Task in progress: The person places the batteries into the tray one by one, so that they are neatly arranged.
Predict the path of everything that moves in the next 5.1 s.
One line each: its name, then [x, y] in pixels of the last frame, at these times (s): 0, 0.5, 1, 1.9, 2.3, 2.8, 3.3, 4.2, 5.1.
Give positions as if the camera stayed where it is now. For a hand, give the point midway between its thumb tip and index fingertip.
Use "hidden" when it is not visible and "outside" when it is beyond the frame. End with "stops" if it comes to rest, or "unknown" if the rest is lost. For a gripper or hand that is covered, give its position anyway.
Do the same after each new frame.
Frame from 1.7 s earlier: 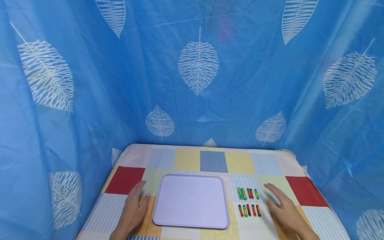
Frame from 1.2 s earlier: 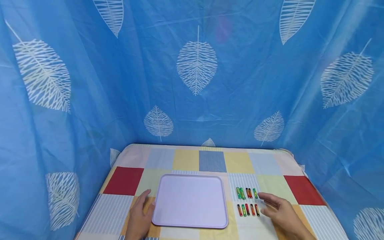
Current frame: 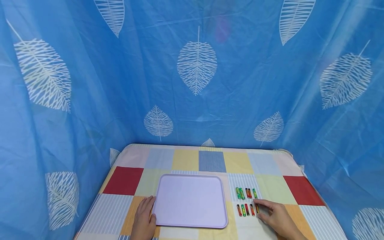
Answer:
red and gold battery: [257, 209] [244, 198] [220, 190] [178, 189] [167, 192] [160, 196] stops
right hand: [256, 210] [244, 198] [220, 190] [176, 190] [165, 193] [158, 197] [155, 198] [174, 192] [210, 190]

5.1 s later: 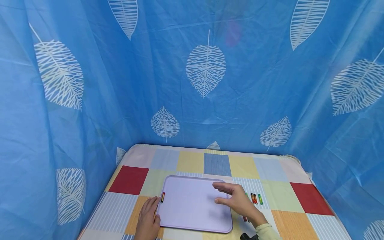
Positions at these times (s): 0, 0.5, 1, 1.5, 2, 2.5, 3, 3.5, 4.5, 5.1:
orange and black battery: [257, 215] [257, 215] [257, 215] [257, 215] [258, 215] [256, 210] [238, 201] [217, 194] [180, 191] [167, 196]
right hand: [215, 194] [237, 200] [254, 208] [257, 214] [256, 216] [255, 211] [238, 200] [217, 193] [180, 191] [166, 197]

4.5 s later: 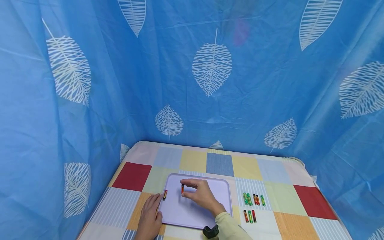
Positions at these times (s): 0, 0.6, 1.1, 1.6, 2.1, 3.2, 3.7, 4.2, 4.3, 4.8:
orange and black battery: [182, 189] [170, 193] [167, 195] stops
right hand: [182, 189] [169, 194] [165, 196] [167, 194] [182, 192] [229, 199] [249, 209] [255, 216] stops

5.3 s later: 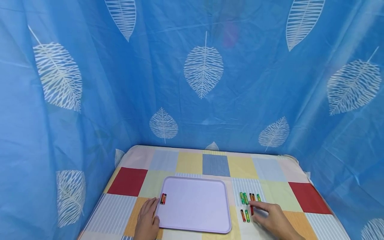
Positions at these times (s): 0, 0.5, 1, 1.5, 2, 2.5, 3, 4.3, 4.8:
red and black battery: [252, 210] [231, 201] [206, 194] [187, 193] [171, 195] [167, 197] stops
right hand: [251, 212] [231, 201] [207, 195] [187, 194] [172, 196] [166, 199] [164, 199] [199, 198] [223, 204]

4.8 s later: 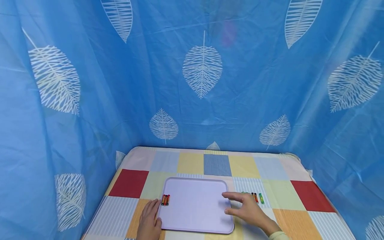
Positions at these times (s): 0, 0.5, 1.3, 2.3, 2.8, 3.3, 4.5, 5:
green battery: [249, 215] [249, 215] [250, 215] [247, 207] [229, 202] [212, 199] [174, 197] [170, 199]
right hand: [225, 204] [244, 209] [249, 217] [247, 209] [230, 202] [212, 199] [173, 198] [169, 199]

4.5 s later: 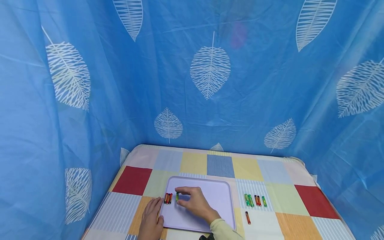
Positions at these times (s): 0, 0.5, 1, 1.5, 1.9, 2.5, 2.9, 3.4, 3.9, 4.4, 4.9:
right hand: [177, 197] [173, 199] [172, 199] [181, 199] [193, 203] [216, 208] [233, 211] [247, 215] [247, 219] [247, 220] [244, 214]

